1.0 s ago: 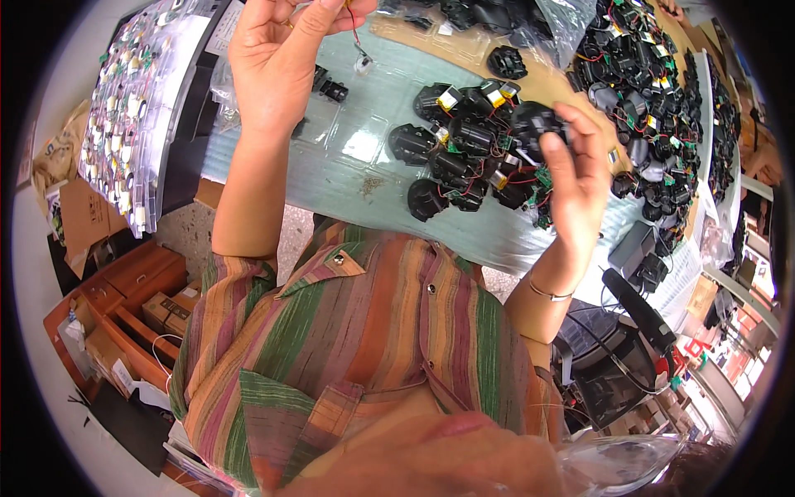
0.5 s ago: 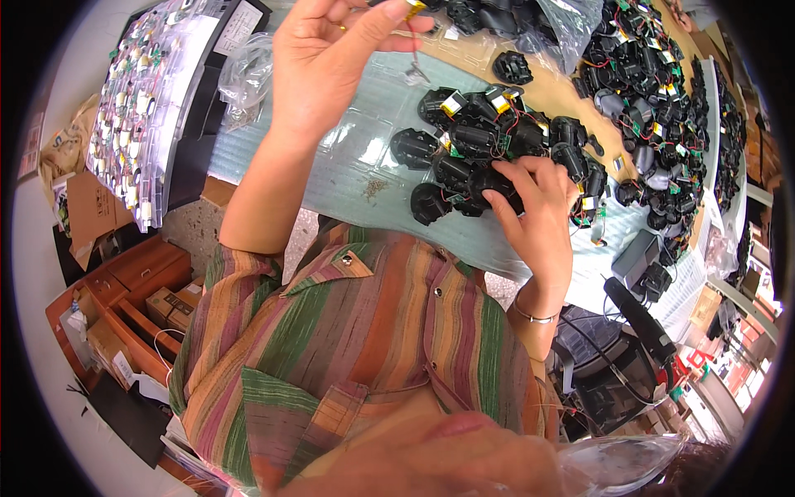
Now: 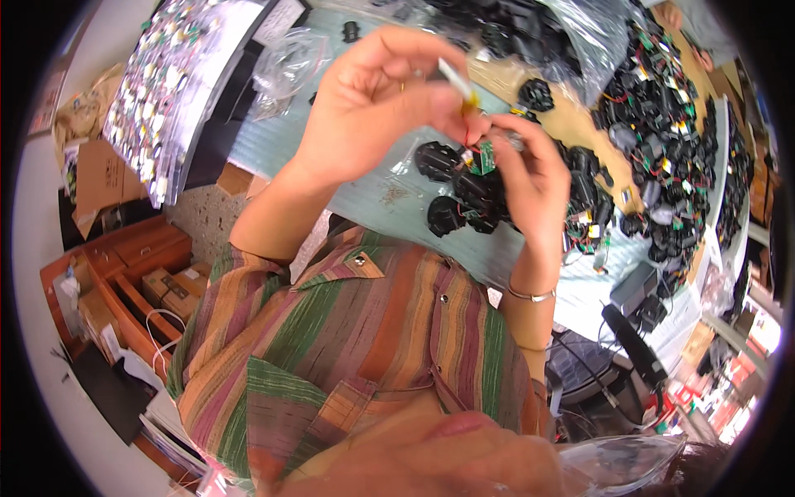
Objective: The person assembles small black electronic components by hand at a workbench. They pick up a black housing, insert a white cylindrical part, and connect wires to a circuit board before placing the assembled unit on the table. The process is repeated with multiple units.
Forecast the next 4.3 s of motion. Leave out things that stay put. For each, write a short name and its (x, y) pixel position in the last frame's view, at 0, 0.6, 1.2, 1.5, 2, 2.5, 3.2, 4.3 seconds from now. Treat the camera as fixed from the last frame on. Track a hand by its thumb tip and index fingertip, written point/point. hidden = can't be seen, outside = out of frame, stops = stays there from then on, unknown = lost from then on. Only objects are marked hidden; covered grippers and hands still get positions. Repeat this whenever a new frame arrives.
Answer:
small battery with wires and circuit board: (458, 86) (553, 146) (567, 146) (535, 115) (498, 110) (506, 111) (469, 91) (376, 20)
round black plastic housing: hidden hidden (471, 34) (481, 97) (470, 87) (484, 93) (464, 83) (365, 18)
small black plastic clip cover: (369, 99) (369, 99) (369, 99) (369, 99) (369, 99) (369, 99) (369, 99) (404, 88)
left hand: (435, 107)/(455, 61) (404, 70)/(408, 48) (467, 65)/(465, 54) (474, 126)/(478, 73) (468, 123)/(478, 61) (471, 106)/(483, 52) (475, 98)/(475, 46) (364, 20)/outside
right hand: (488, 147)/(495, 117) (541, 162)/(564, 120) (566, 157)/(580, 121) (512, 125)/(545, 95) (491, 124)/(507, 93) (496, 122)/(530, 102) (477, 127)/(518, 108) (408, 109)/(407, 82)

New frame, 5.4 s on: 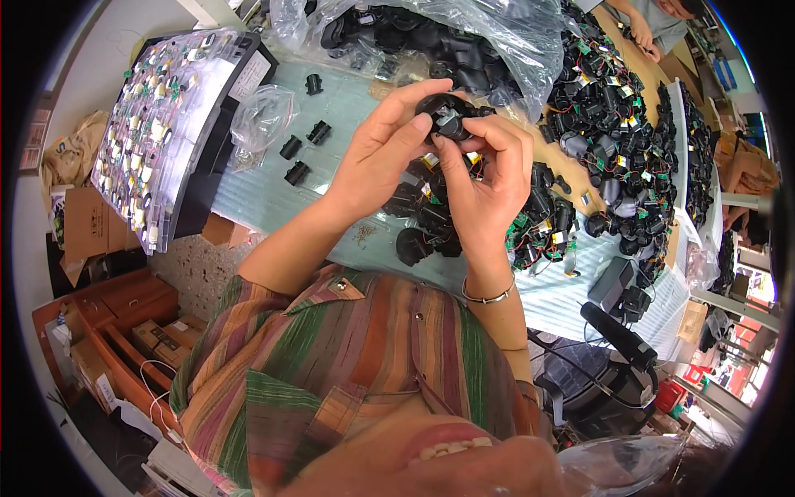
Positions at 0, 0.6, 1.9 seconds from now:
round black plastic housing: (443, 116) (438, 129) (481, 175)
small black plastic clip cover: (451, 123) (437, 130) (487, 176)
left hand: (425, 117)/(445, 84) (442, 146)/(448, 99) (456, 174)/(478, 108)
right hand: (440, 141)/(469, 122) (441, 152)/(463, 127) (531, 315)/(543, 303)

